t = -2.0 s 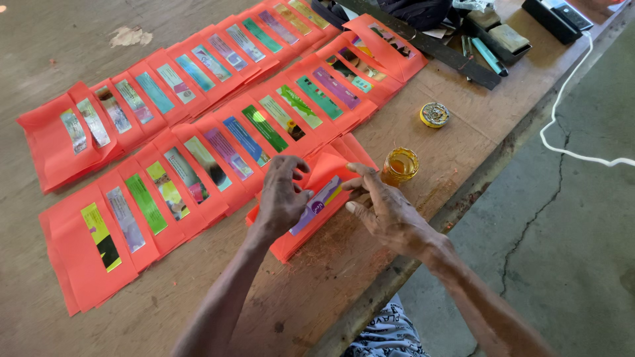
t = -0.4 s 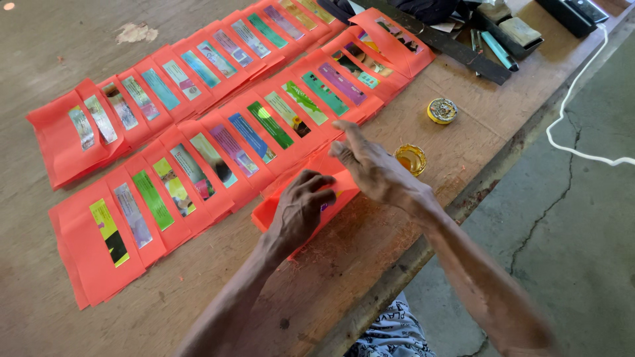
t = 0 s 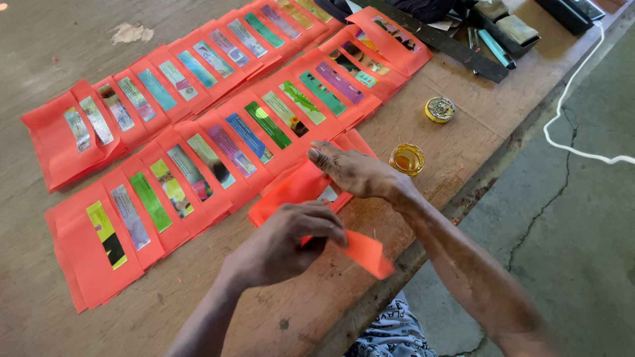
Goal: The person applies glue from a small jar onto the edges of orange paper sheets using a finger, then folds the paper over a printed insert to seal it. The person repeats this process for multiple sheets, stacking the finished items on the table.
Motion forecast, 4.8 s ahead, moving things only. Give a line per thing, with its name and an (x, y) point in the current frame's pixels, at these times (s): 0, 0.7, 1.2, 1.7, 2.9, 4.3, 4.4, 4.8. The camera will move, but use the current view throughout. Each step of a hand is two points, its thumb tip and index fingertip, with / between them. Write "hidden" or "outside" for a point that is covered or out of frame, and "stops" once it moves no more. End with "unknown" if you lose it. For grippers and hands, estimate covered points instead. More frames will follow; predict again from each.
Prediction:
orange sheet with purple, white and yellow strip: (349, 244) (353, 255) (378, 254) (375, 252) (372, 242) stops
left hand: (317, 245)/(337, 243) (359, 261)/(385, 227) (376, 249)/(387, 223) (372, 249)/(384, 220) (364, 239)/(381, 212) stops
right hand: (310, 156)/(316, 140) (418, 189)/(408, 149) (412, 187)/(402, 159) (419, 200)/(409, 168) (401, 299)/(393, 232) (381, 324)/(357, 266) (376, 330)/(354, 277) (411, 287)/(412, 224)

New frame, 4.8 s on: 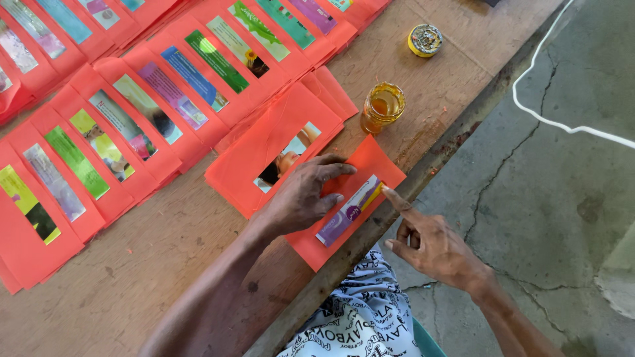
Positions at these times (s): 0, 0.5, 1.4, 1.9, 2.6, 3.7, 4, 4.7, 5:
orange sheet with purple, white and yellow strip: (345, 204) (344, 203) (343, 201) (345, 202) (361, 120) outside outside outside outside
left hand: (339, 200)/(354, 170) (339, 198)/(352, 170) (335, 196)/(352, 167) (336, 196)/(353, 169) (326, 163)/(339, 126) outside outside outside outside
right hand: (387, 246)/(389, 180) (383, 253)/(357, 194) (391, 248)/(361, 202) (369, 271)/(326, 231) (416, 164)/(447, 96) outside outside outside outside

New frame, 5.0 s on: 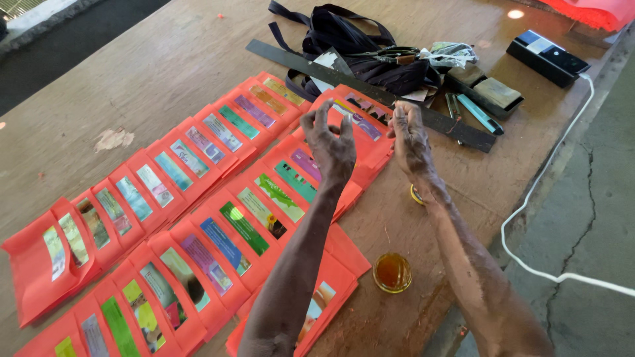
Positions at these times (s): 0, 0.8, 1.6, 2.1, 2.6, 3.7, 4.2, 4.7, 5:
orange sheet with face photo strip: (312, 297) (312, 297) (305, 279) (294, 282) (298, 287) outside outside outside outside
left hand: (348, 117)/(331, 100) (296, 296)/(292, 285) (285, 295)/(277, 285) (272, 292)/(262, 283) (299, 317)/(303, 299) outside outside outside/(365, 348) outside/(354, 335)
right hand: (399, 108)/(392, 108) (361, 338)/(351, 278) (338, 324)/(345, 281) (338, 312)/(336, 278) (291, 268)/(299, 234) (395, 340)/(378, 285) (399, 314)/(389, 277) (404, 323)/(395, 303) outside

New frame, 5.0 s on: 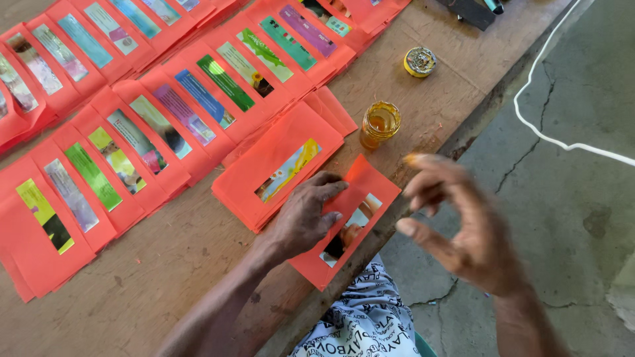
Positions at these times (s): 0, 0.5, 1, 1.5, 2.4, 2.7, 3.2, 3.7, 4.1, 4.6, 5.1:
orange sheet with face photo strip: (344, 222) (341, 218) (339, 215) (340, 217) (336, 218) (333, 219) (333, 218) (334, 218) (338, 234) (330, 100) outside
left hand: (335, 217)/(346, 184) (333, 213)/(343, 181) (334, 210)/(342, 179) (338, 212)/(342, 181) (336, 211)/(341, 181) (334, 212)/(338, 181) (333, 215)/(339, 183) (335, 214)/(344, 185) (332, 228)/(354, 214) (307, 145)/(313, 114) outside
right hand: (403, 224)/(417, 160) (377, 260)/(380, 194) (360, 295)/(329, 240) (385, 264)/(385, 197) (377, 284)/(333, 245) (372, 287)/(326, 246) (406, 241)/(377, 202) (399, 236)/(373, 198) (361, 296)/(327, 252) (431, 99)/(459, 31) outside

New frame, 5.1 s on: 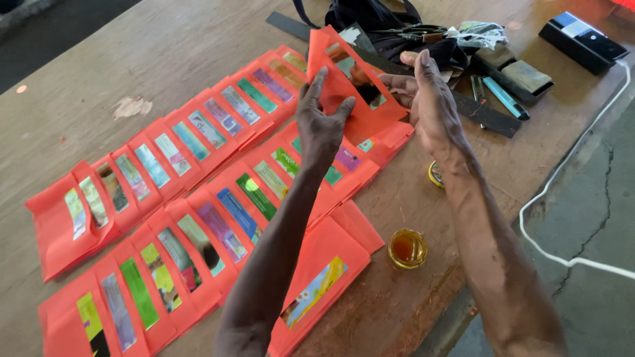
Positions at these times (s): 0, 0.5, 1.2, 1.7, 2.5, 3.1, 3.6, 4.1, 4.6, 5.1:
orange sheet with face photo strip: (352, 87) (361, 105) (357, 110) (354, 114) (348, 114) stops
orange sheet with yellow and light blue strip: (308, 283) (308, 283) (308, 283) (308, 283) (308, 283) (308, 283) (308, 283) (309, 271) (299, 288) (292, 351)
left hand: (353, 100)/(324, 67) (364, 116)/(339, 91) (356, 116)/(318, 92) (349, 122)/(322, 91) (320, 109)/(299, 83) (370, 141)/(359, 100) (332, 223)/(327, 205) (304, 261)/(302, 250) (295, 282)/(303, 271) (292, 333)/(292, 317)
right hand: (428, 55)/(405, 55) (414, 81)/(404, 89) (397, 94)/(402, 93) (387, 103)/(393, 91) (391, 123)/(398, 90) (400, 111)/(393, 82) (362, 184)/(353, 149) (358, 273)/(352, 235) (352, 276)/(333, 239) (382, 299)/(375, 249)

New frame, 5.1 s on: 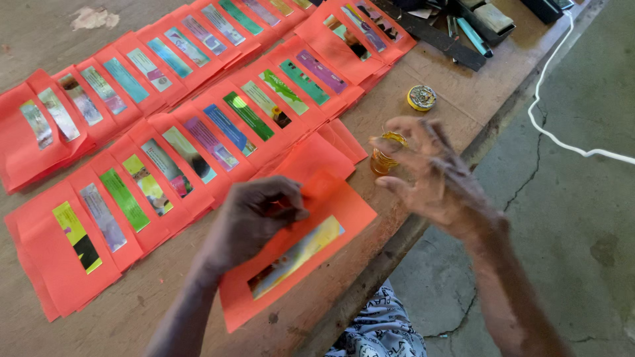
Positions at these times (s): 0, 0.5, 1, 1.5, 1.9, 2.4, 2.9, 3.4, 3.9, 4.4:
orange sheet with yellow and light blue strip: (294, 248) (392, 301) (355, 245) (353, 238) stops
left hand: (301, 217)/(302, 201) (388, 283)/(414, 245) (353, 238)/(364, 206) (348, 230)/(364, 199) (349, 229)/(363, 197) (349, 226)/(361, 196) (351, 225)/(360, 198) stops
right hand: (379, 188)/(374, 146) (401, 185)/(396, 163) (406, 184)/(398, 154) (398, 263)/(396, 202) (386, 279)/(383, 217) (370, 320)/(341, 259) (392, 280)/(390, 214) (393, 289)/(361, 232) (385, 295)/(346, 252) (412, 270)/(372, 228)

